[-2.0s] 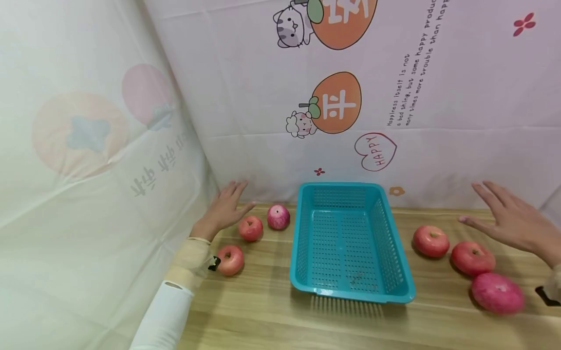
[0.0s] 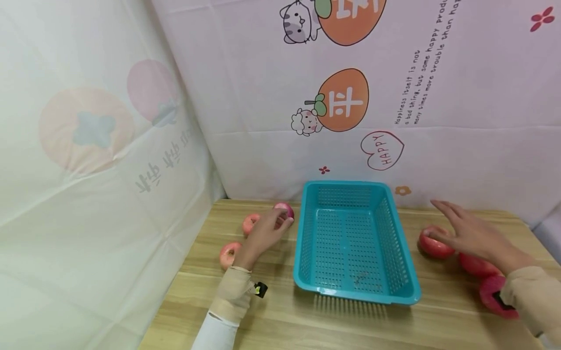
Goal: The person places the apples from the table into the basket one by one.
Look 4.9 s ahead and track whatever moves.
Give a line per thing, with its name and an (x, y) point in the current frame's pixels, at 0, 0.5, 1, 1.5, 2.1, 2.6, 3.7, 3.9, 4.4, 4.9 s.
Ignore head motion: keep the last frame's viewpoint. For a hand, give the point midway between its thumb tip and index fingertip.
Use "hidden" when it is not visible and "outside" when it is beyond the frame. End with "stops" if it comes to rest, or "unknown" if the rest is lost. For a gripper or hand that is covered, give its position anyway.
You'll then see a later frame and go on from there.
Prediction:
red apple: (436, 243) (436, 243) (436, 243) (436, 243) (436, 243) (433, 241) (433, 241) (433, 240) (432, 233) (429, 226)
left hand: (297, 218) (301, 221) (303, 225) (308, 229) (310, 232) (309, 239) stops
right hand: (434, 216) (427, 221) (422, 225) (422, 232) (425, 240) (426, 240) (425, 240) (425, 238) (424, 232) (422, 225)

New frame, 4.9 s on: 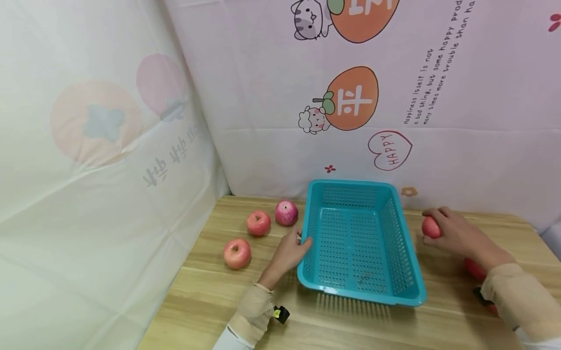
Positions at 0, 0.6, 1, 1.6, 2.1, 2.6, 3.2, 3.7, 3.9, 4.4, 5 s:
red apple: (437, 228) (435, 222) (434, 217) (426, 211) (420, 209) (414, 206) (405, 202) (396, 200) (392, 199) (383, 197) (376, 197)
right hand: (428, 226) (427, 221) (425, 216) (419, 211) (409, 208) (406, 206) (397, 202) (389, 200) (386, 200) (378, 199) (371, 198)

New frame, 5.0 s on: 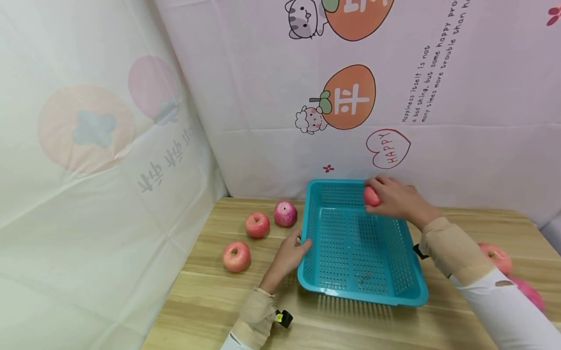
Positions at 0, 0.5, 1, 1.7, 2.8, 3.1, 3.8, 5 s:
red apple: (375, 196) (368, 197) (363, 198) (352, 198) (343, 200) (340, 201) (336, 203) (331, 207)
right hand: (370, 198) (364, 199) (358, 200) (348, 199) (339, 202) (337, 204) (332, 205) (328, 208)

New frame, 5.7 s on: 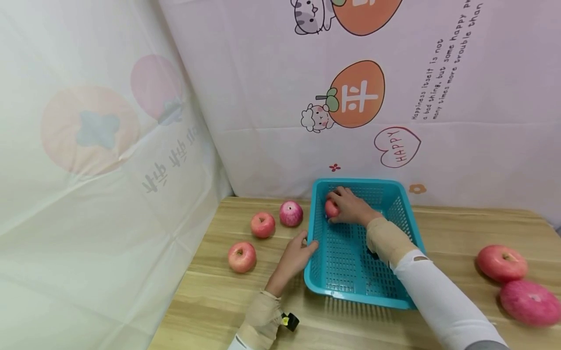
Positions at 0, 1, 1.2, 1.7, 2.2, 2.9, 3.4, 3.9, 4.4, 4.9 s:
right hand: (333, 209) (332, 211) (332, 210) (334, 205) (337, 203) (352, 207) (366, 210) (380, 208) (398, 212) (419, 216)

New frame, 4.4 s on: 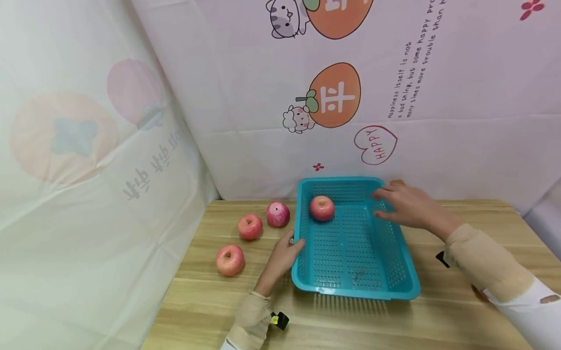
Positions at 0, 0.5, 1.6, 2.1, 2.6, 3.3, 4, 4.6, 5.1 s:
right hand: (378, 207) (398, 211) (436, 228) (448, 234) (458, 237) (465, 243) stops

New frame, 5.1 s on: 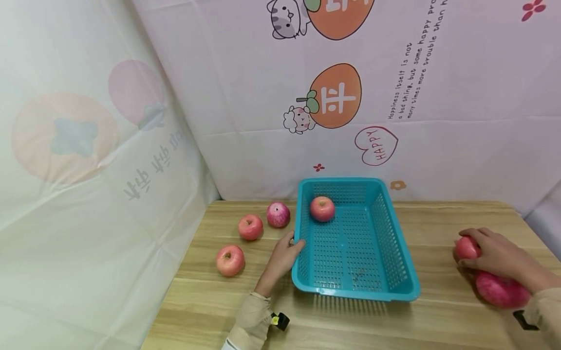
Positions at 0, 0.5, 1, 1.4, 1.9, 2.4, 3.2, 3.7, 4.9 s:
red apple: (472, 250) (474, 246) (468, 236) (463, 230) (460, 226) (456, 222) (447, 216) (440, 215) (417, 210)
right hand: (467, 247) (469, 244) (463, 236) (457, 229) (453, 226) (449, 221) (440, 218) (432, 216) (410, 210)

